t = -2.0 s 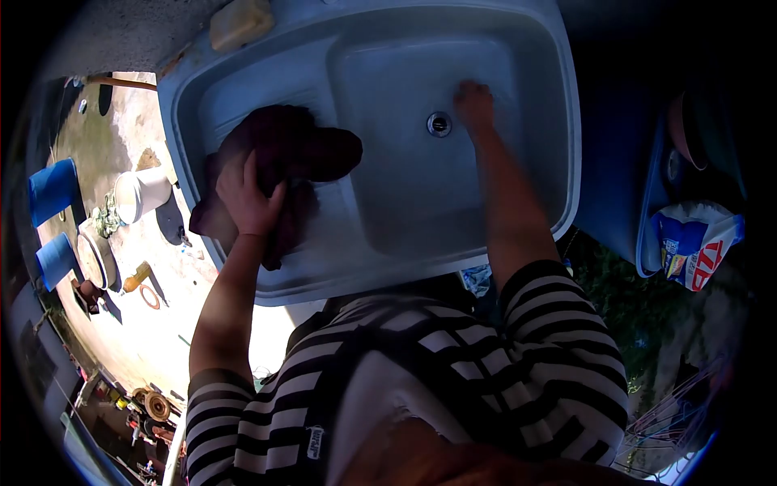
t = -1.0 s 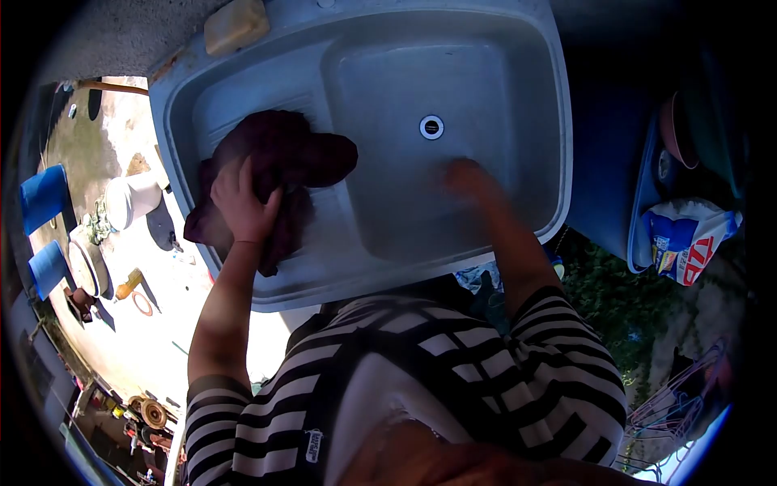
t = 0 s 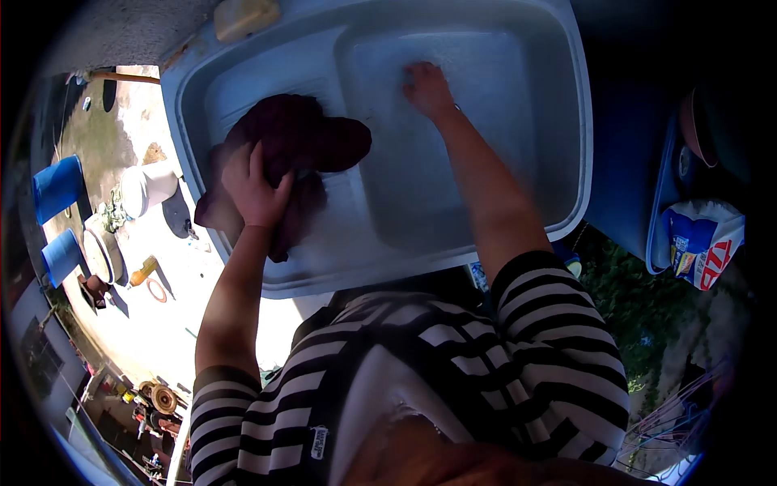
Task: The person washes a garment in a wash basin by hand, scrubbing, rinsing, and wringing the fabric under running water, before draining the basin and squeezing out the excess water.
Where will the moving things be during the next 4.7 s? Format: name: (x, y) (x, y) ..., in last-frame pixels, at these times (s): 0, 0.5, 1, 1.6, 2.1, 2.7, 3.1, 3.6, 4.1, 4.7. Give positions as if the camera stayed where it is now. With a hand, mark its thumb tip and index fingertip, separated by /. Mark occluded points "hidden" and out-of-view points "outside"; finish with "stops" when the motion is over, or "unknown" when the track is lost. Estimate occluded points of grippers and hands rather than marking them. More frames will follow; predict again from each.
maroon garment: (285, 152) (285, 152) (285, 152) (285, 152) (285, 152) (285, 152) (285, 152) (285, 152) (285, 152) (315, 152)
right hand: (404, 84)/(408, 70) (507, 197)/(509, 192) (514, 213)/(516, 211) (510, 214)/(511, 212) (467, 170)/(459, 167) (528, 199)/(526, 199) (529, 198)/(527, 196) (528, 198)/(526, 196) (528, 197)/(527, 196) (479, 198)/(479, 187)

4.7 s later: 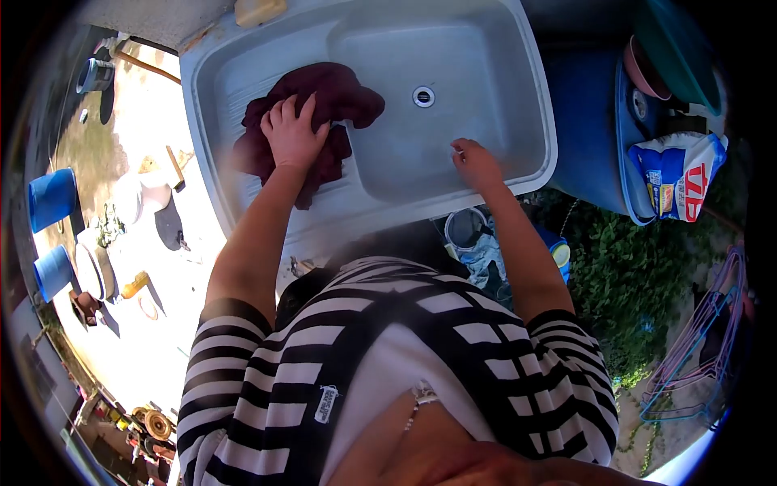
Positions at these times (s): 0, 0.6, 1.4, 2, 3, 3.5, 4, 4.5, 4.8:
right hand: (456, 153)/(455, 146) (411, 170)/(411, 168) (406, 178)/(409, 176) stops

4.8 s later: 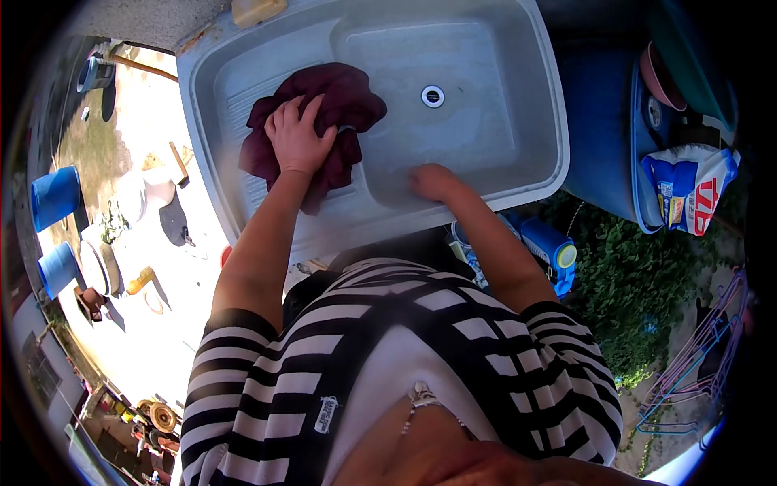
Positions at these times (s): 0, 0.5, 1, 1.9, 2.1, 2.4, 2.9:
right hand: (412, 185)/(414, 180) (430, 166)/(436, 166) (458, 99)/(455, 98) (463, 75)/(460, 72) (446, 82)/(438, 79) (441, 86)/(432, 78) (444, 89)/(436, 76)

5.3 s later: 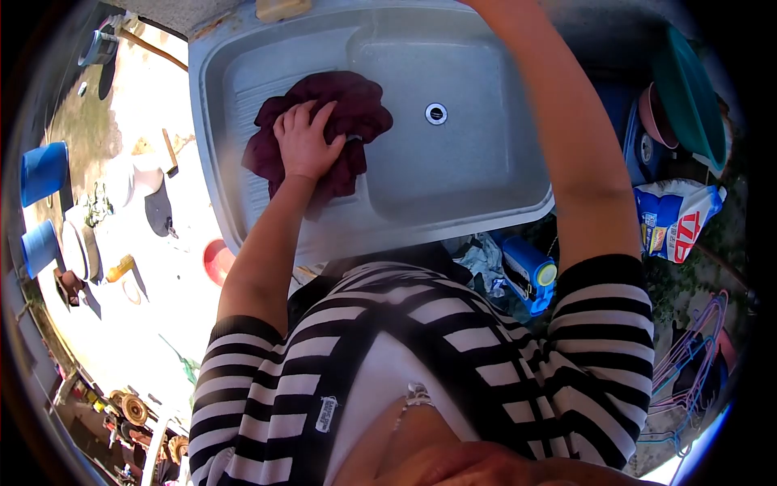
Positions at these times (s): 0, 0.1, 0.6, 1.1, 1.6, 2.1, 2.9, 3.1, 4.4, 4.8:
maroon garment: (323, 128) (323, 128) (323, 128) (322, 136) (344, 140) (394, 98) (413, 117) (405, 127) (394, 96) (308, 128)
left hand: (339, 135)/(334, 104) (339, 134)/(333, 103) (339, 134)/(334, 101) (312, 132)/(286, 99) (328, 141)/(315, 131) (300, 79)/(299, 72) (345, 153)/(347, 146) (350, 151)/(355, 146) (329, 91)/(356, 101) (268, 112)/(271, 115)
right hand: outside (428, 4)/outside (433, 118)/(431, 103) outside (370, 121)/(377, 107) (489, 97)/(496, 78) (394, 164)/(388, 139) (416, 150)/(412, 135) (410, 107)/(405, 79) (295, 117)/(296, 84)

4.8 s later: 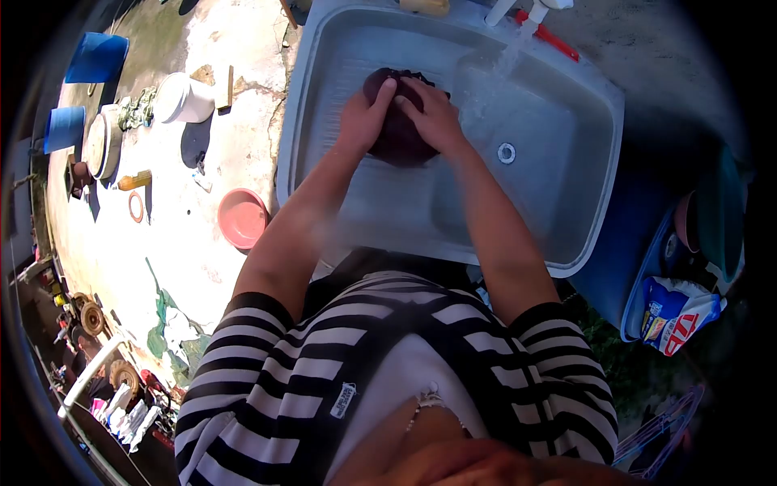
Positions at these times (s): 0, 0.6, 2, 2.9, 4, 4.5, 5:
maroon garment: (404, 119) (416, 76) (402, 141) (406, 95) (430, 122) (428, 137) (443, 141)
left hand: (387, 87)/(381, 92) (415, 76)/(402, 63) (400, 124)/(397, 114) (396, 53)/(391, 53) (402, 135)/(397, 112) (403, 151)/(394, 120) (421, 137)/(426, 113)
right hand: (411, 104)/(420, 75) (420, 88)/(426, 69) (414, 126)/(410, 114) (407, 53)/(415, 49) (511, 81)/(526, 68) (543, 1)/(567, 0) (483, 115)/(501, 91)

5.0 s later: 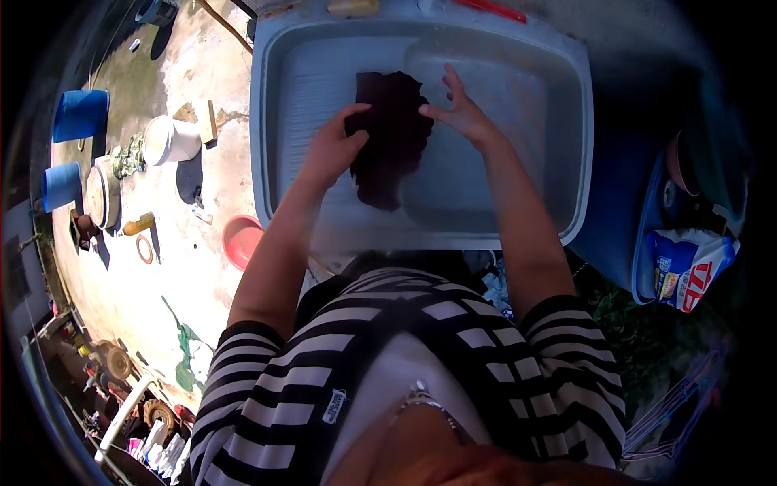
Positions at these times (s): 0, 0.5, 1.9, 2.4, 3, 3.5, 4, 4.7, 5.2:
maroon garment: (388, 134) (489, 115) (482, 127) (499, 155) (577, 174) (511, 144) (476, 133) (477, 138) (509, 91)
left hand: (365, 135)/(367, 110) (397, 95)/(408, 74) (455, 132)/(450, 117) (449, 157)/(452, 135) outside (463, 68)/(453, 58) (469, 109)/(474, 92) (472, 118)/(469, 101) (528, 46)/(527, 41)
right hand: (425, 99)/(443, 71) (574, 136)/(586, 124) (468, 154)/(477, 128) (546, 154)/(544, 132) unknown

